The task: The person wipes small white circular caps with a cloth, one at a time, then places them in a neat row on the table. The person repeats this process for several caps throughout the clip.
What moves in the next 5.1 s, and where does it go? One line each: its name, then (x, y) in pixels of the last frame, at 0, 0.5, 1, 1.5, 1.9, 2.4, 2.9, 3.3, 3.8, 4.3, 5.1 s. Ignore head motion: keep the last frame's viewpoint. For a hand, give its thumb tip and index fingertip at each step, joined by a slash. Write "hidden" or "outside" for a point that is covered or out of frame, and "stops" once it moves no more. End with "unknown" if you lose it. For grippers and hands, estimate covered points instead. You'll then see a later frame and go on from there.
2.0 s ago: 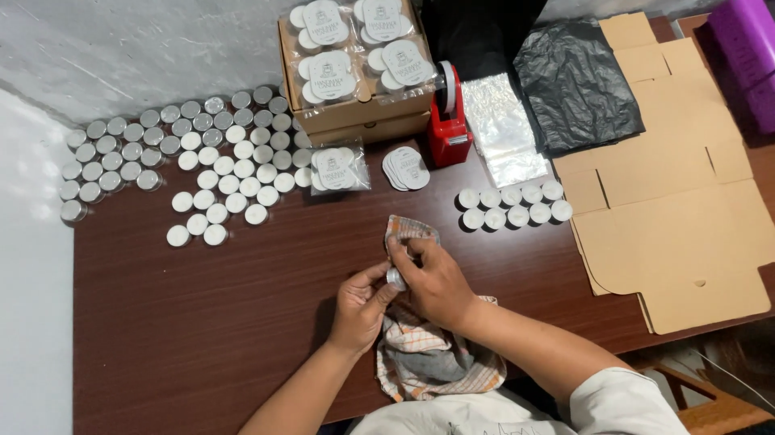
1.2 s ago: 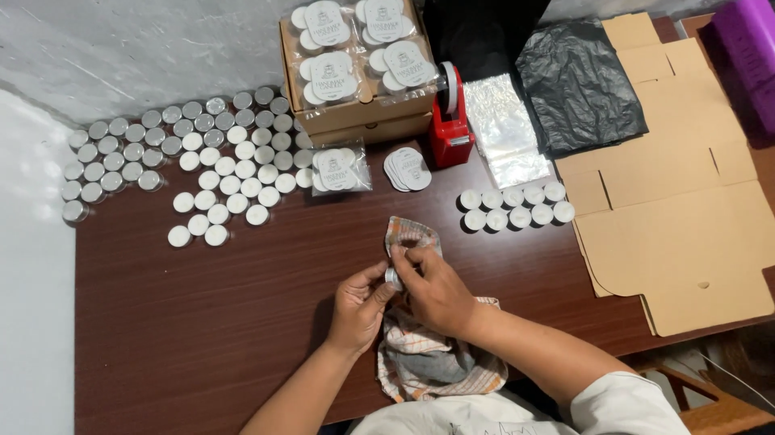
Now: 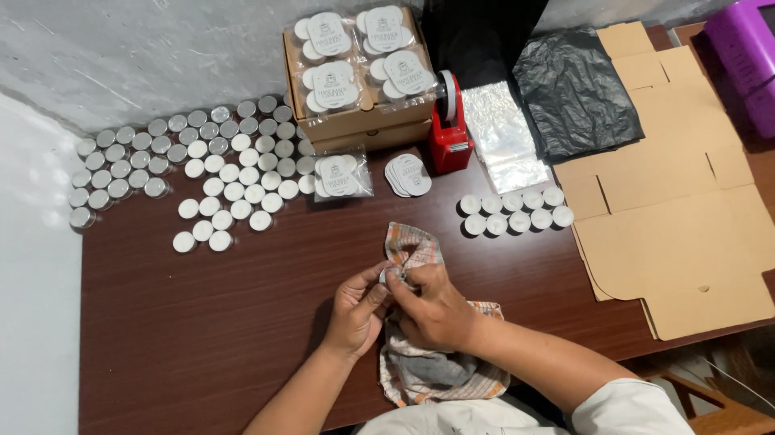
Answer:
small white round cap with metal rim: (389, 277) (393, 277) (385, 278) (393, 286) (378, 273) (382, 280) (382, 279) (376, 277) (378, 285) (378, 290) (390, 290)
right hand: (406, 310)/(389, 280) (404, 310)/(385, 276) (404, 293)/(387, 263) (416, 281)/(406, 276) (394, 306)/(386, 268) (390, 312)/(388, 266) (389, 325)/(386, 269) (386, 337)/(382, 282) (387, 345)/(381, 281) (384, 359)/(377, 287) (396, 304)/(386, 269)

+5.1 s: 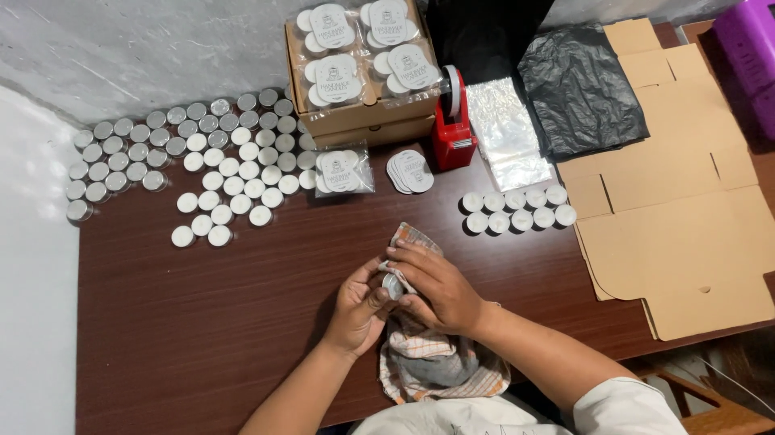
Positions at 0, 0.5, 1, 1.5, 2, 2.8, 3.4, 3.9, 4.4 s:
checkered cloth: (431, 347) (430, 345) (431, 344) (429, 343) (432, 347) (434, 344) (443, 330) (432, 335) (426, 331)
small white round cap with metal rim: (392, 286) (397, 279) (397, 278) (381, 267) (390, 275) (412, 274) (568, 238) stops
left hand: (385, 289)/(389, 257) (402, 292)/(392, 260) (404, 286)/(398, 263) (388, 275)/(381, 256) (378, 276)/(388, 260) (420, 303)/(417, 277) (421, 315)/(428, 294) (413, 308)/(416, 292) (271, 233)/(261, 215)
right hand: (398, 301)/(388, 265) (403, 289)/(389, 263) (403, 283)/(395, 273) (403, 282)/(394, 280) (397, 296)/(394, 250) (414, 276)/(407, 259) (570, 237)/(580, 235) (438, 289)/(428, 263) (412, 282)/(406, 271)

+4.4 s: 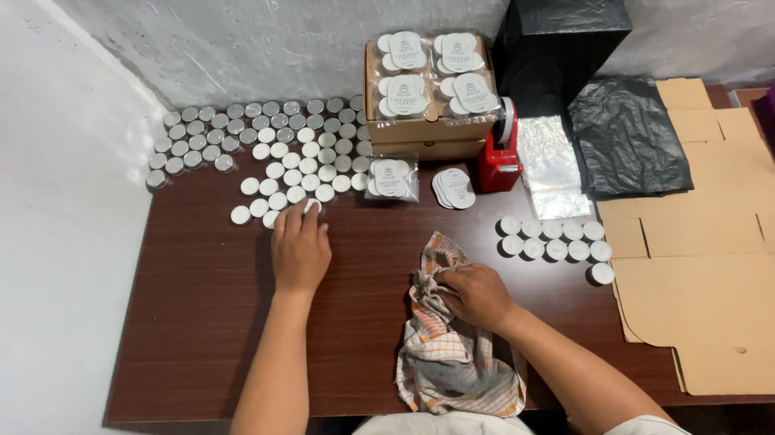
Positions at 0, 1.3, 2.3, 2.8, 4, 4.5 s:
small white round cap with metal rim: (312, 208) (416, 273) (425, 275) (427, 282) (425, 283) (425, 291)
left hand: (321, 225)/(316, 207) (409, 270)/(418, 253) (423, 279)/(427, 261) (427, 283)/(431, 267) (427, 284)/(431, 266) (429, 296)/(431, 272)
right hand: (441, 295)/(437, 283) (440, 280)/(454, 281) (439, 281)/(430, 273) (441, 271)/(435, 264) (438, 281)/(432, 272) (440, 286)/(431, 283)

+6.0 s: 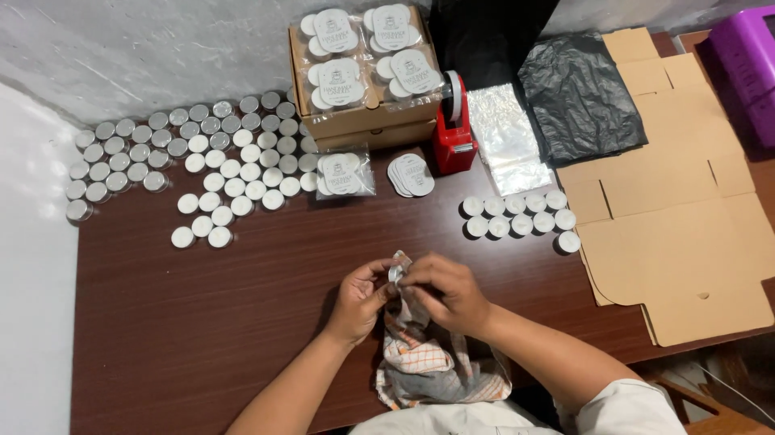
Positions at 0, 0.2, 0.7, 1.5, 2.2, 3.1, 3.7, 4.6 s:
left hand: (399, 282)/(397, 258) (396, 282)/(395, 261) (395, 280)/(395, 258) (390, 277)/(389, 256) (393, 279)/(393, 258) (402, 290)/(395, 261) (402, 292)/(398, 261) (386, 274)/(386, 256)
right hand: (406, 284)/(402, 283) (401, 284)/(396, 283) (399, 282)/(394, 283) (404, 267)/(400, 265) (394, 287)/(389, 286) (404, 279)/(394, 284) (403, 280)/(394, 284) (407, 275)/(396, 272)

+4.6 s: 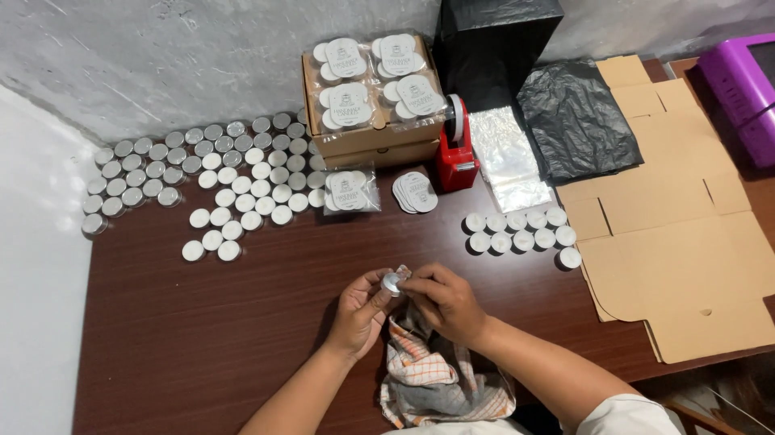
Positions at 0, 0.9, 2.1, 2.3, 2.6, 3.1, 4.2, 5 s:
left hand: (390, 287)/(390, 270) (390, 288)/(408, 282) (393, 291)/(389, 274) (396, 294)/(394, 276) (397, 298)/(397, 281) (392, 293)/(394, 276) (397, 290)/(397, 273) (402, 293)/(403, 275)
right hand: (410, 288)/(400, 285) (402, 307)/(399, 303) (403, 299)/(402, 303) (415, 278)/(409, 275) (412, 277)/(407, 271) (400, 300)/(393, 298) (405, 291)/(400, 288) (413, 279)/(404, 276)

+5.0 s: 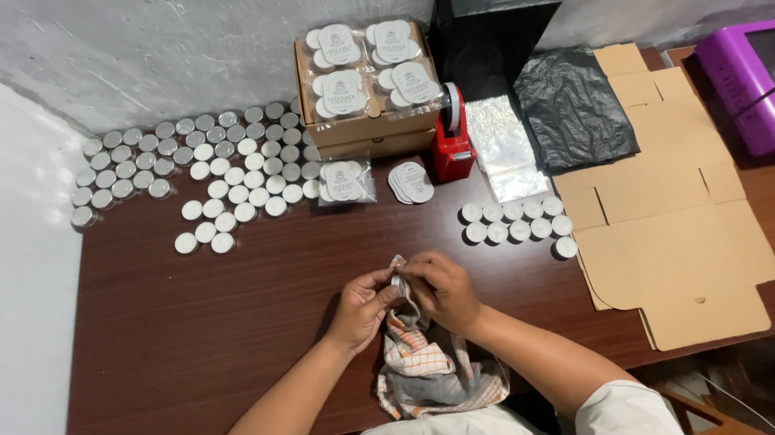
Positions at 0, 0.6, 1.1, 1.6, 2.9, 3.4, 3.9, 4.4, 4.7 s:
left hand: (399, 285)/(399, 267) (408, 301)/(396, 264) (398, 294)/(393, 265) (388, 279)/(387, 260) (392, 285)/(385, 267) (394, 283)/(390, 263) (398, 286)/(395, 263) (399, 289)/(396, 265) (404, 296)/(398, 265)
right hand: (409, 271)/(400, 268) (406, 287)/(395, 291) (405, 295)/(394, 301) (400, 283)/(393, 282) (398, 291)/(394, 293) (403, 280)/(398, 281) (410, 273)/(405, 268) (410, 270)/(403, 267) (405, 285)/(402, 287)

